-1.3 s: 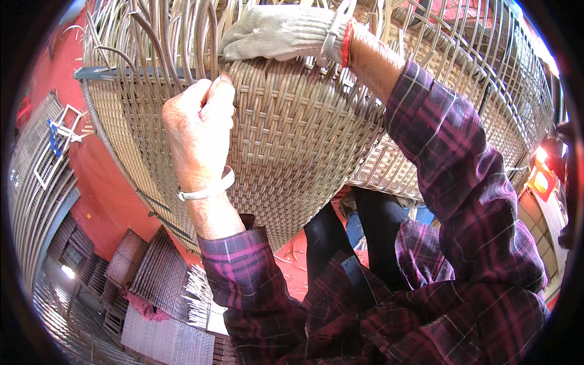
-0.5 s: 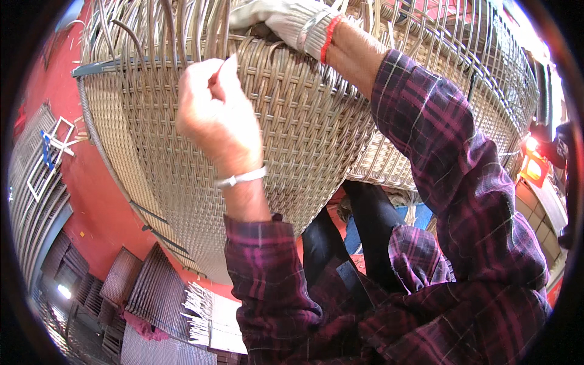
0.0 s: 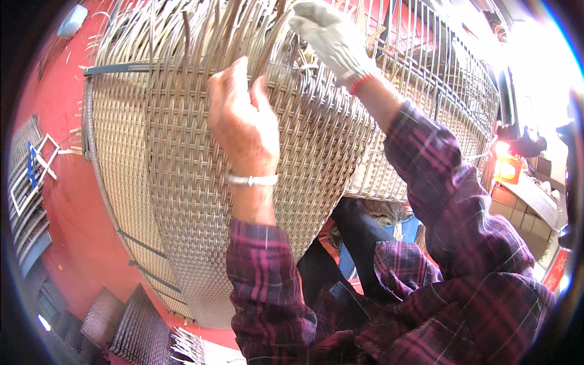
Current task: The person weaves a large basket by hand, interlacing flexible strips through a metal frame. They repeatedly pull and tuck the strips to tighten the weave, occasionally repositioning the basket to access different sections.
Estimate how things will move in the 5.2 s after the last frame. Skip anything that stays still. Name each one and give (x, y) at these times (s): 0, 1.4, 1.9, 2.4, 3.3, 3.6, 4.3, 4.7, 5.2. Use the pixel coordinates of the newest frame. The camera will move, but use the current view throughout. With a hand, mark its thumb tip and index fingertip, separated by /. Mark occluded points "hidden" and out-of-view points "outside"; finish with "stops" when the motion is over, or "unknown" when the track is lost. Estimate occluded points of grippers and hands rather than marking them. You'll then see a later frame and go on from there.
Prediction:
flat tan wicker strip: (266, 47) (236, 92) (234, 75) (231, 83) (232, 61) (232, 61) hidden hidden hidden
thin tan wicker strip: hidden hidden hidden hidden hidden hidden (272, 39) (289, 81) (273, 66)
left hand: (260, 83)/(245, 63) (234, 103)/(237, 102) (238, 82)/(236, 113) (239, 92)/(230, 119) (238, 72)/(240, 71) (240, 79)/(241, 75) (265, 144)/(261, 134) (265, 126)/(258, 112) (269, 118)/(256, 99)
right hand: (290, 20)/(293, 14) (244, 69)/(237, 60) (244, 69)/(237, 64) (240, 78)/(235, 82) (245, 82)/(230, 79) (232, 64)/(226, 59) (304, 47)/(299, 36) (304, 76)/(294, 66) (286, 76)/(279, 71)

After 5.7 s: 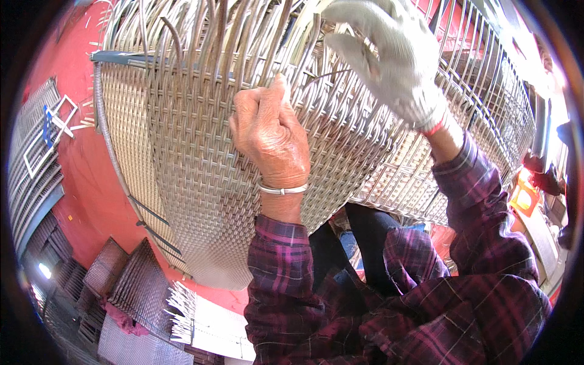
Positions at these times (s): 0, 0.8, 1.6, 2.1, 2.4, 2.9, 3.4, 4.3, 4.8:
flat tan wicker strip: hidden (274, 43) (226, 27) (233, 64) (237, 95) (238, 72) (237, 53) hidden hidden
flat tan wicker strip: hidden hidden hidden (218, 37) (218, 37) (218, 37) (218, 37) (217, 46) (222, 67)
left hand: (283, 98)/(282, 78) (277, 99)/(252, 75) (256, 62)/(244, 47) (227, 88)/(226, 105) (235, 113)/(227, 136) (243, 83)/(229, 105) (242, 78)/(228, 84) (214, 73)/(215, 81) (225, 80)/(211, 109)
right hand: (327, 41)/(327, 21) (303, 111)/(292, 66) (271, 67)/(264, 42) (257, 57)/(256, 52) (258, 59)/(253, 55) (253, 66)/(236, 60) (242, 43)/(235, 41) (242, 55)/(246, 47) (252, 65)/(226, 60)

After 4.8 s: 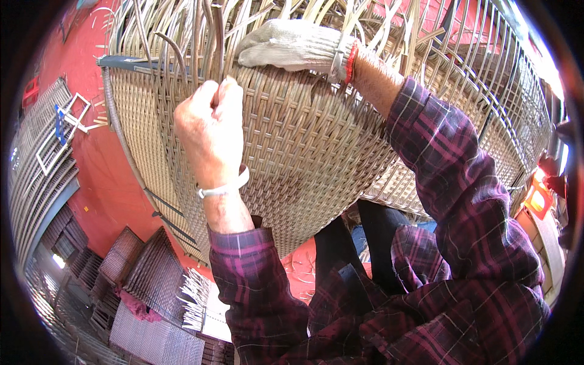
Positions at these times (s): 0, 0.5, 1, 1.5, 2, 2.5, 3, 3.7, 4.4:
flat tan wicker strip: (228, 69) (230, 46) hidden hidden hidden hidden hidden hidden hidden
flat tan wicker strip: (218, 38) (218, 38) (202, 43) (215, 66) (218, 48) (216, 54) (219, 46) hidden hidden
flat tan wicker strip: hidden hidden hidden hidden hidden hidden hidden (182, 44) (209, 56)
left hand: (232, 82)/(220, 111) (235, 76)/(220, 78) (213, 57)/(208, 62) (214, 91)/(202, 119) (221, 60)/(208, 82) (220, 69)/(210, 93) (225, 73)/(213, 75) (200, 61)/(194, 67) (210, 76)/(200, 96)
right hand: (260, 64)/(233, 60) (249, 33)/(241, 29) (257, 32)/(252, 24) (230, 63)/(227, 47) (247, 59)/(223, 51) (244, 63)/(218, 57) (240, 29)/(227, 32) (254, 6)/outside (237, 55)/(223, 54)

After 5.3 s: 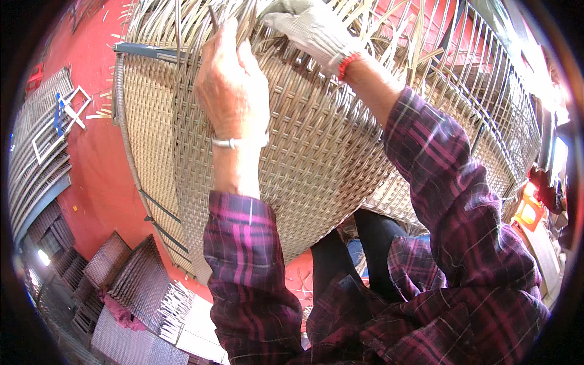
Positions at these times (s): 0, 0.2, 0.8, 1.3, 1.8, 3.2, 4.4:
flat tan wicker strip: (245, 26) (248, 31) (224, 61) (223, 54) (223, 39) hidden hidden
curved brown wicker strip: (214, 18) (214, 18) (214, 18) (214, 18) (214, 18) (212, 58) (214, 35)
left hand: (245, 44)/(237, 28) (240, 42)/(232, 32) (217, 76)/(208, 103) (228, 65)/(213, 87) (228, 49)/(209, 68) (210, 70)/(197, 87) (213, 53)/(200, 50)
right hand: (269, 19)/(265, 18) (274, 13)/(269, 9) (253, 51)/(254, 51) (248, 60)/(240, 53) (235, 53)/(220, 52) (236, 48)/(241, 44) (238, 26)/(233, 25)

